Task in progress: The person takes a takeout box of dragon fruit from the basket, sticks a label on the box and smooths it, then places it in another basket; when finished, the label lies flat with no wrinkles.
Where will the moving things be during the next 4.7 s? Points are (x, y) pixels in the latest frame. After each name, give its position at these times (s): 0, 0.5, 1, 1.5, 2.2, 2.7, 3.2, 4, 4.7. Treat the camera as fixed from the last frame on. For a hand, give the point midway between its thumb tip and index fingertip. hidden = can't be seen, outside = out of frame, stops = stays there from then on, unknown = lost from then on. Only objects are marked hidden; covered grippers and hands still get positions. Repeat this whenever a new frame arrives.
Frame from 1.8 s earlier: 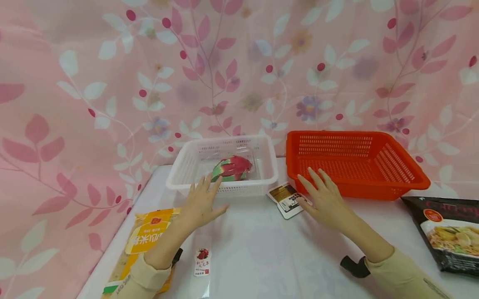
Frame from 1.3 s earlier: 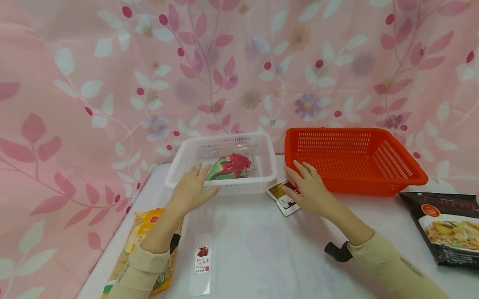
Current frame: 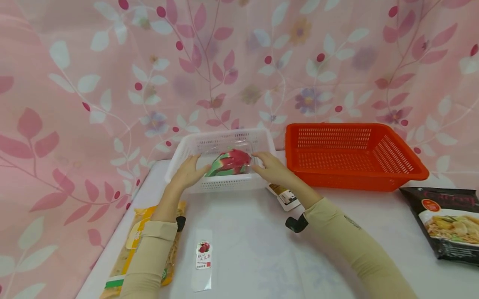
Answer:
clear plastic box of dragon fruit: (227, 160) (227, 160) (227, 160) (227, 159) (226, 160) (225, 157) (223, 153) (229, 142) (259, 161)
left hand: (203, 159) (204, 156) (203, 158) (204, 159) (205, 159) (205, 156) (201, 150) (208, 143) (235, 181)
right hand: (250, 160) (242, 157) (241, 155) (240, 156) (239, 156) (239, 152) (241, 145) (253, 131) (290, 158)

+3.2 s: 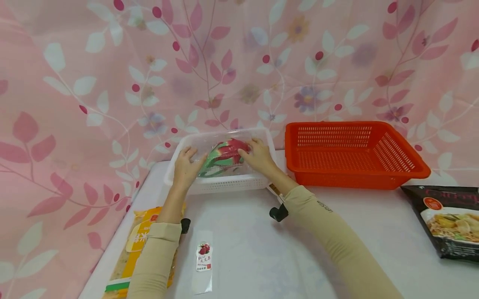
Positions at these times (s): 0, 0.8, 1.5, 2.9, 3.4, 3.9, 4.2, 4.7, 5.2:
clear plastic box of dragon fruit: (222, 154) (227, 143) (258, 162) (293, 233) (293, 231) stops
white label backing strip: (203, 262) (203, 262) (203, 262) (203, 262) (203, 262) (203, 262) (203, 262) (203, 262) (213, 273)
left hand: (200, 151) (206, 145) (234, 182) (260, 248) (257, 247) (241, 245) (224, 250) (205, 264) (212, 260)
right hand: (240, 145) (252, 131) (289, 158) (324, 240) (323, 241) (326, 235) (328, 233) (325, 228) (322, 234)

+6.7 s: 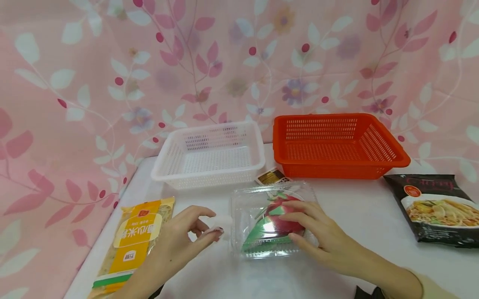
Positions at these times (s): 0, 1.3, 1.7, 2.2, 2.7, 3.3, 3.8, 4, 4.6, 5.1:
dragon fruit label sticker: (216, 235) (272, 237) (272, 241) (272, 246) (279, 244) (285, 241) (286, 242) (288, 242) (290, 232) (290, 219)
white label backing strip: (217, 228) (271, 224) (270, 233) (264, 234) (244, 230) (204, 232) (209, 250) (208, 251) (201, 254) (197, 239)
left hand: (217, 228) (270, 229) (270, 235) (265, 246) (244, 243) (212, 237) (208, 242) (208, 243) (199, 251) (198, 240)
right hand: (284, 230) (279, 233) (277, 236) (281, 241) (281, 239) (282, 237) (285, 238) (286, 238) (287, 227) (288, 215)

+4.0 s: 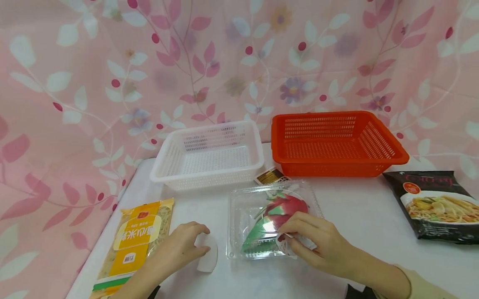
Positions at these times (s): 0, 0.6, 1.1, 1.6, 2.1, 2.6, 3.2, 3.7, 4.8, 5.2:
dragon fruit label sticker: (284, 243) (288, 232) (289, 220) (284, 206) (276, 204) (276, 211) stops
white label backing strip: (207, 252) (200, 256) (196, 241) stops
left hand: (207, 244) (199, 252) (197, 241) (218, 208) (267, 220) (272, 226) (271, 226) (272, 224) (279, 237) (272, 239)
right hand: (285, 238) (286, 227) (286, 215) (282, 206) (273, 210) (275, 206) (275, 204) (271, 204) (273, 197) (276, 197)

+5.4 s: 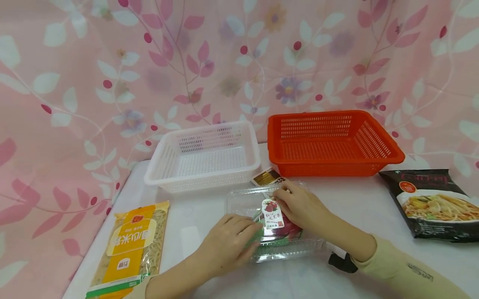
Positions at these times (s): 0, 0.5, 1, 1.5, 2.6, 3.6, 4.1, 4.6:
clear plastic box of dragon fruit: (272, 222) (272, 222) (271, 222) (273, 223) (300, 174) (316, 127) (316, 133) (315, 139)
dragon fruit label sticker: (272, 213) (272, 214) (272, 214) (275, 215) (301, 166) (316, 118) (316, 126) (317, 131)
left hand: (259, 237) (236, 227) (237, 223) (243, 221) (265, 178) (287, 126) (291, 129) (293, 135)
right hand: (274, 201) (293, 199) (298, 211) (299, 213) (327, 166) (343, 114) (341, 123) (337, 131)

